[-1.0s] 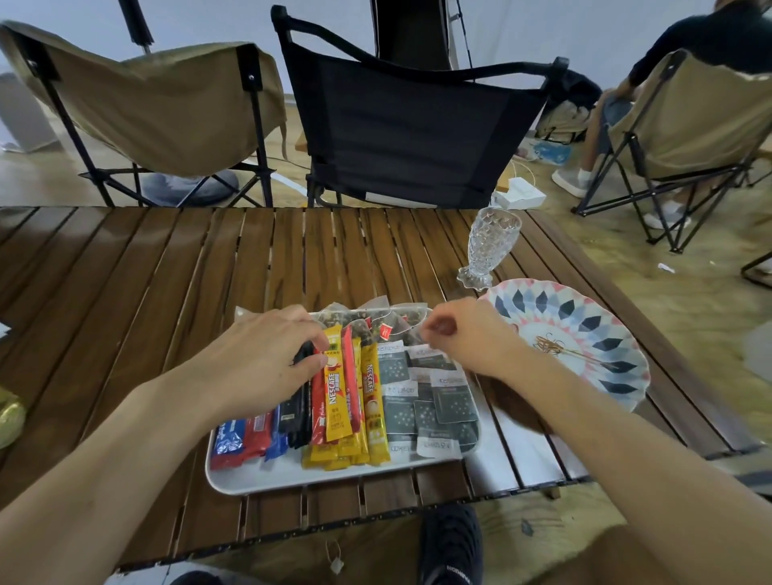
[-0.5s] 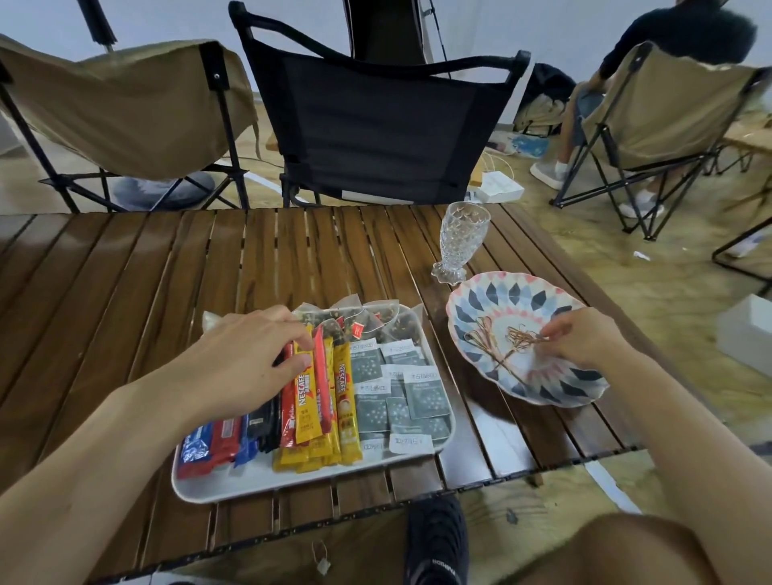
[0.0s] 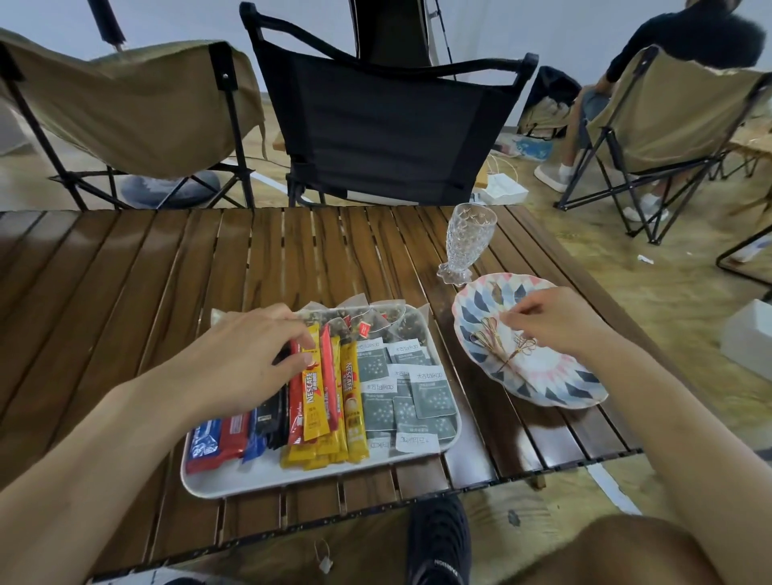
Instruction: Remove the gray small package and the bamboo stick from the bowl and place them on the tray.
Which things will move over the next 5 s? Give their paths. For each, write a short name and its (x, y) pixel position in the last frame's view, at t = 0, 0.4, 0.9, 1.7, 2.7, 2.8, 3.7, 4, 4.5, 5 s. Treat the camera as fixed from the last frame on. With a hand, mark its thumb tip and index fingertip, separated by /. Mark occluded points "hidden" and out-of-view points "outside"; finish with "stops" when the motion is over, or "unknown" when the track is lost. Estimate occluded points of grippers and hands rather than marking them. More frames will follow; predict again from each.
bamboo stick with looped end: (502, 343) (425, 367) (421, 368) (419, 378) stops
bamboo stick with looped end: hidden hidden hidden (510, 358) (387, 392) stops
bamboo stick with looped end: hidden hidden hidden hidden hidden (511, 367) (475, 319) (397, 368) (388, 400) (378, 402)
left hand: (321, 358)/(319, 344) (307, 357)/(308, 341) (310, 356)/(310, 343) (309, 361)/(310, 343) (307, 356)/(307, 344) stops
right hand: (501, 315)/(508, 326) (417, 366)/(430, 372) (415, 369)/(433, 371) (502, 350)/(518, 357) (422, 356)/(439, 366) (463, 336)/(480, 352) (476, 309)/(482, 318) (402, 377)/(411, 381) (386, 387)/(401, 385) (514, 359)/(528, 365)

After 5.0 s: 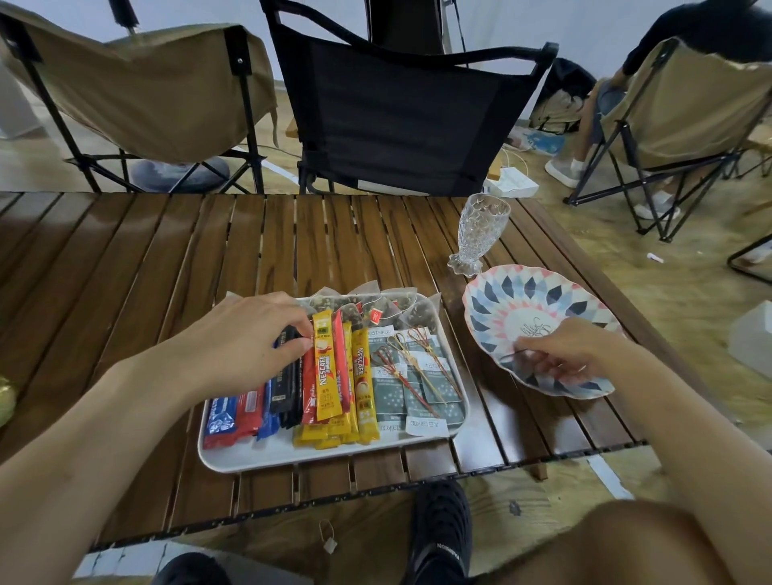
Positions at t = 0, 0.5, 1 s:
bamboo stick with looped end: (528, 350) (518, 328) (389, 392)
right hand: (523, 349)/(536, 356) (526, 340)/(530, 345) (398, 401)/(412, 420)

